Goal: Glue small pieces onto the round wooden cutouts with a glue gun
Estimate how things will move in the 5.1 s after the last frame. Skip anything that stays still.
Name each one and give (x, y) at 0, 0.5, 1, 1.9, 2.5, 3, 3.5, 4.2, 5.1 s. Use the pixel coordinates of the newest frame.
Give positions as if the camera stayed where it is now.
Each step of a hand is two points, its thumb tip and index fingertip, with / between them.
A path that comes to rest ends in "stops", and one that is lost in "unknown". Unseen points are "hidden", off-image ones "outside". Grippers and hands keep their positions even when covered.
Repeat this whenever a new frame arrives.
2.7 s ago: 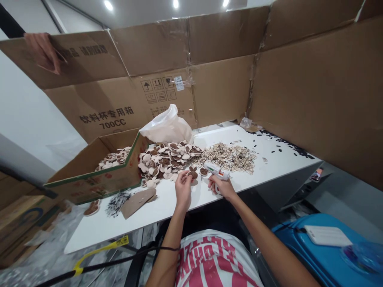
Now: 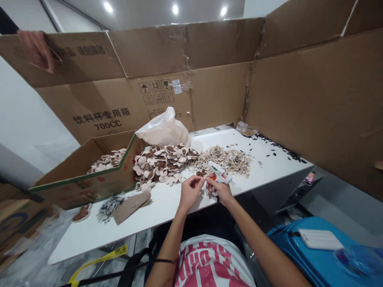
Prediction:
left hand: (205, 179)/(204, 181) (205, 177)/(205, 180) (204, 179)/(205, 181) (204, 179)/(202, 177) (202, 181)/(205, 180) (202, 182)/(204, 181) (201, 183)/(202, 185) (202, 184)/(201, 188) (195, 182)/(197, 186)

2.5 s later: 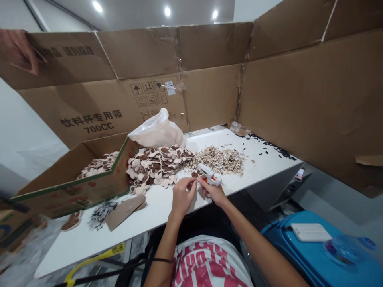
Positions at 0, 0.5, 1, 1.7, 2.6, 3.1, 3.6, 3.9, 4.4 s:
left hand: (197, 183)/(199, 182) (197, 183)/(199, 183) (196, 184)/(198, 186) (197, 185)/(196, 190) (190, 184)/(192, 188) (189, 189)/(192, 185) (183, 187)/(185, 189) (116, 192)/(116, 191) (106, 200)/(105, 200)

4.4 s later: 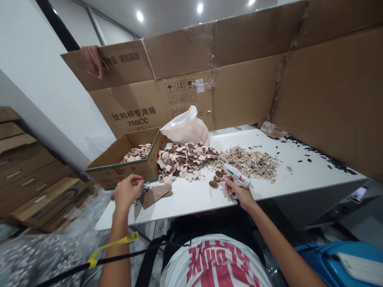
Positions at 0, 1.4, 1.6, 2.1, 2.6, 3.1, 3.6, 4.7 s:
brown bunny-shaped cutout: (214, 183) (214, 183) (214, 183) (214, 179) (216, 178) (221, 178) (219, 180) (218, 181)
left hand: (142, 180)/(141, 179) (211, 191)/(210, 192) (212, 185)/(212, 187) (215, 185)/(215, 186) (219, 181)/(216, 181) (216, 180)/(214, 180) (215, 181)/(216, 180) (214, 180)/(212, 180)

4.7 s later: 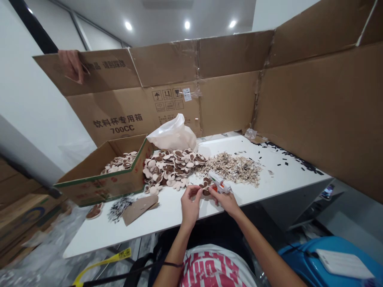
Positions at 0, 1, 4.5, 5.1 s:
white hot glue gun: (220, 183) (219, 183) (234, 183) (229, 182)
brown bunny-shaped cutout: (206, 190) (206, 191) (217, 186) (212, 182)
left hand: (202, 190)/(200, 189) (203, 190)/(200, 189) (193, 181)/(193, 199) (202, 195)/(203, 193)
right hand: (210, 187)/(210, 190) (209, 189)/(209, 190) (218, 187)/(222, 188) (215, 180)/(218, 182)

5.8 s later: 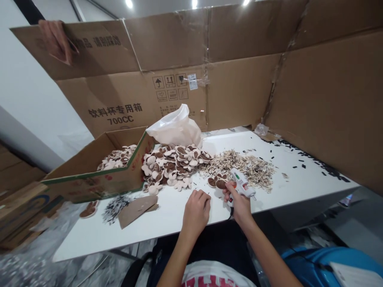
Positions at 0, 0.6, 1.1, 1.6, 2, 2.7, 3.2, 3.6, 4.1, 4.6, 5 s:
white hot glue gun: (241, 185) (232, 189) (223, 192) (223, 195) (222, 196) stops
brown bunny-shaped cutout: (221, 183) (213, 195) (204, 198) (189, 188) stops
left hand: (208, 200)/(212, 202) (194, 190)/(195, 201) (205, 194)/(203, 201) (190, 189)/(189, 191) stops
right hand: (226, 182)/(227, 185) (219, 191)/(218, 191) (212, 195)/(211, 199) (213, 198)/(213, 208) (213, 201)/(216, 214) (215, 205)/(218, 216) stops

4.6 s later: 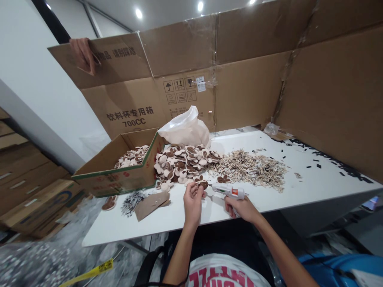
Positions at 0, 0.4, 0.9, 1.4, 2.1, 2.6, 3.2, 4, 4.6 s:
white hot glue gun: (231, 193) (230, 194) (239, 188) (242, 184) (252, 183) (245, 182) (239, 184) stops
brown bunny-shaped cutout: (203, 185) (202, 185) (205, 186) (223, 193) (232, 183) (226, 185) (221, 191) stops
left hand: (202, 186)/(198, 184) (202, 186)/(198, 185) (206, 187)/(202, 184) (223, 195)/(223, 190) (235, 219)/(234, 209) (222, 199)/(219, 202) (211, 191)/(210, 191) (215, 193)/(215, 192) (219, 199)/(220, 197)
right hand: (226, 200)/(228, 211) (225, 201)/(228, 211) (228, 191)/(228, 204) (229, 187)/(231, 192) (237, 180)/(239, 185) (231, 183)/(233, 186) (226, 187)/(227, 192) stops

